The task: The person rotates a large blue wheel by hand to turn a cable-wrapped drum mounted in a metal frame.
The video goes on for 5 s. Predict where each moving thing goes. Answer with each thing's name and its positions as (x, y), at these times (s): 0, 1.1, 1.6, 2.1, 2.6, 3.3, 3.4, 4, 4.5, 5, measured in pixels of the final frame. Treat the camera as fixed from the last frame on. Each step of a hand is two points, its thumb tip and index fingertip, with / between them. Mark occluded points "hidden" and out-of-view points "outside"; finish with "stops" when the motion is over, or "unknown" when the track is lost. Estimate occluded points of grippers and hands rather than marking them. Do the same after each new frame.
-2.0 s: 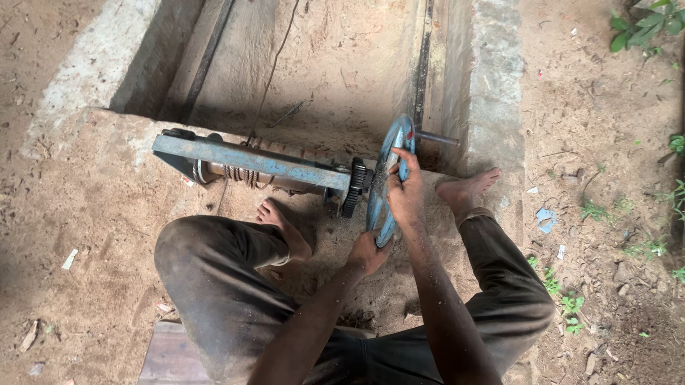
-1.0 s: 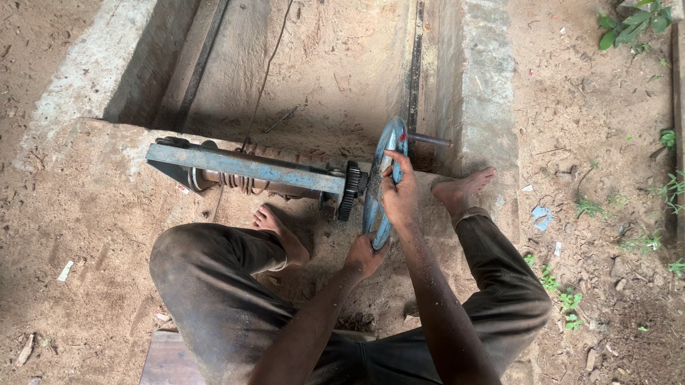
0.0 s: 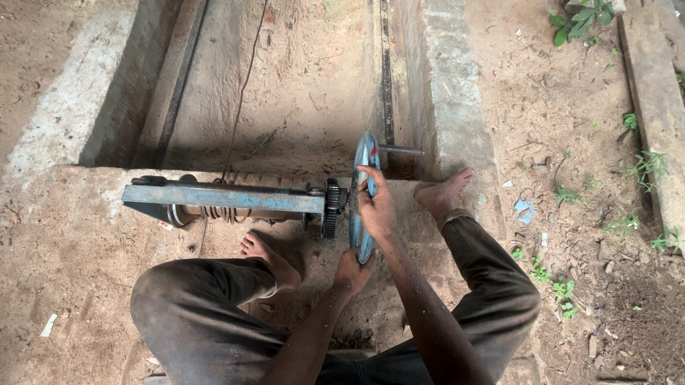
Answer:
left hand: (375, 253)/(372, 261) (387, 151)/(365, 121) (386, 150)/(366, 144) (386, 150)/(368, 144) (385, 149)/(368, 144) (386, 151)/(367, 142) (386, 151)/(367, 142) (383, 152)/(369, 143) (387, 151)/(367, 136) (391, 155)/(374, 151)
right hand: (361, 195)/(358, 168) (347, 227)/(377, 197) (363, 242)/(373, 213) (363, 241)/(371, 212) (363, 242)/(371, 213) (362, 243)/(372, 214) (362, 243)/(370, 215) (361, 244)/(365, 221) (364, 243)/(371, 217) (353, 240)/(371, 219)

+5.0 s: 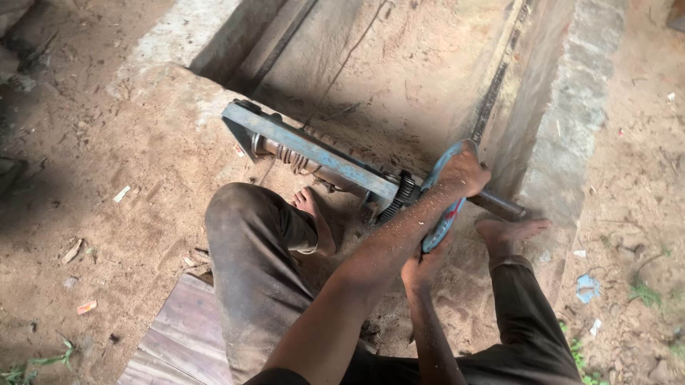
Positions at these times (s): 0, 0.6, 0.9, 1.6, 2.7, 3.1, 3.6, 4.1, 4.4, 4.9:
left hand: (485, 169)/(467, 159) (482, 165)/(462, 149) (482, 169)/(463, 152) (481, 164)/(463, 147) (478, 170)/(458, 151) (480, 167)/(460, 144) stops

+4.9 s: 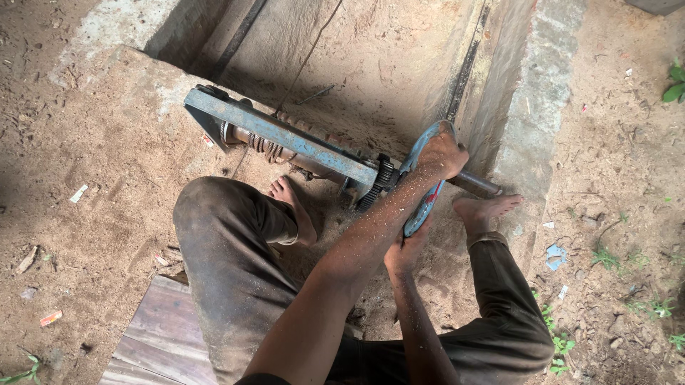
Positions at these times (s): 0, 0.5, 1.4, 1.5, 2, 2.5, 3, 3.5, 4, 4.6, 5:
left hand: (460, 152)/(442, 132) (459, 153)/(442, 132) (459, 151)/(441, 131) (458, 150)/(441, 132) (460, 150)/(440, 132) (465, 152)/(449, 126) (456, 161)/(435, 127) (432, 202)/(424, 165) (406, 219)/(415, 198) (461, 158)/(435, 134) (462, 154)/(439, 149)
right hand: (397, 218)/(425, 203) (396, 218)/(422, 204) (394, 218)/(424, 204) (394, 218)/(424, 204) (395, 217)/(425, 202) (402, 229)/(417, 214) (467, 208)/(477, 195) (444, 132)/(460, 120) (437, 151)/(442, 147) (421, 197)/(436, 181) (400, 222)/(417, 209)

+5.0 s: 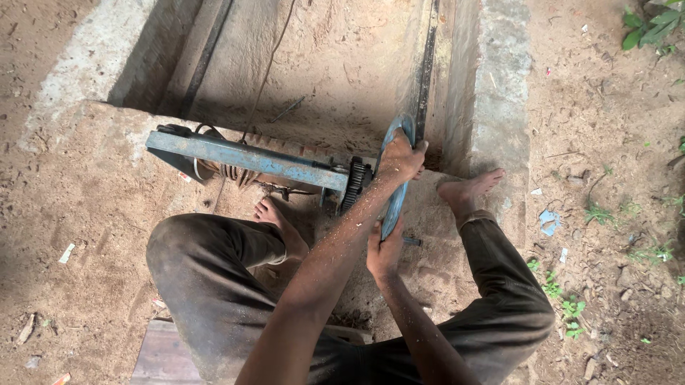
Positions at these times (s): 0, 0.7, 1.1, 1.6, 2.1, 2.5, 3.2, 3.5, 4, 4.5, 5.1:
large blue metal hand wheel: (393, 180) (389, 179) (391, 179) (392, 184) (392, 179) (389, 179) (391, 180) (388, 190) (393, 195) (387, 196) (389, 186)
left hand: (424, 144)/(403, 143) (395, 220)/(387, 200) (378, 244)/(376, 229) (428, 140)/(395, 131) (411, 184)/(394, 159) (398, 221)/(392, 199) (434, 150)/(412, 156) (422, 183)/(403, 170) (393, 260)/(391, 237) (391, 175)/(394, 161) (419, 175)/(396, 152)
right hand: (377, 223)/(392, 207) (420, 142)/(417, 135) (398, 156)/(400, 153) (387, 211)/(383, 210) (445, 199)/(422, 200) (396, 132)/(404, 127) (380, 226)/(385, 217) (396, 252)/(395, 242) (407, 152)/(410, 149) (388, 202)/(396, 190) (389, 228)/(385, 228)

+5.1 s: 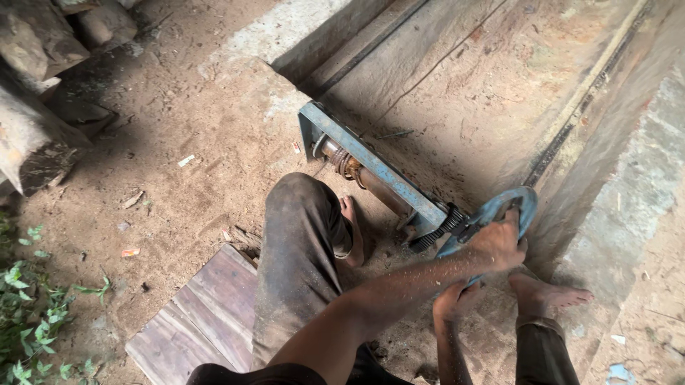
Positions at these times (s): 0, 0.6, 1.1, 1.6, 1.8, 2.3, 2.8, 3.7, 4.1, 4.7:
large blue metal hand wheel: (484, 240) (488, 226) (494, 230) (492, 237) (491, 238) (493, 231) (486, 237) (487, 243) (481, 238) (490, 237)
left hand: (522, 244)/(506, 212) (483, 266)/(483, 223) (457, 283)/(465, 242) (539, 231)/(508, 197) (532, 230)/(512, 205) (495, 260)/(498, 226) (466, 285)/(467, 261) (551, 230)/(525, 198) (509, 250)/(502, 219) (460, 280)/(472, 259)
right hand: (465, 276)/(458, 275) (537, 263)/(513, 247) (508, 219)/(510, 217) (465, 263)/(466, 259) (460, 269)/(460, 262) (544, 256)/(536, 247) (514, 204)/(533, 191) (455, 285)/(482, 277) (512, 281)/(493, 265) (505, 223)/(505, 224)

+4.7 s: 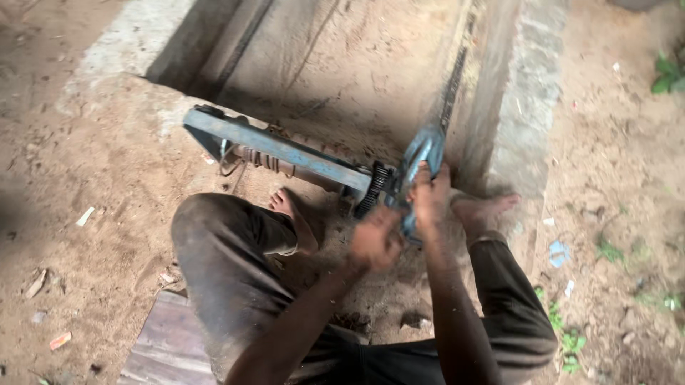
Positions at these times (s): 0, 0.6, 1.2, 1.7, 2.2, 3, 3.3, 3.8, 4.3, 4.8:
left hand: (400, 236)/(403, 212) (444, 151)/(422, 133) (411, 219)/(404, 188) (382, 210)/(395, 206) (457, 156)/(436, 143) (411, 250)/(401, 238) (385, 262)/(385, 251) (466, 163)/(433, 133) (443, 191)/(427, 165) (409, 243)/(406, 219)
right hand: (423, 167)/(424, 167) (394, 223)/(396, 218) (431, 146)/(440, 138) (419, 160)/(426, 153) (406, 231)/(410, 217) (443, 150)/(456, 143) (427, 162)/(442, 152) (398, 232)/(419, 213) (417, 238)/(423, 224) (435, 151)/(449, 139)

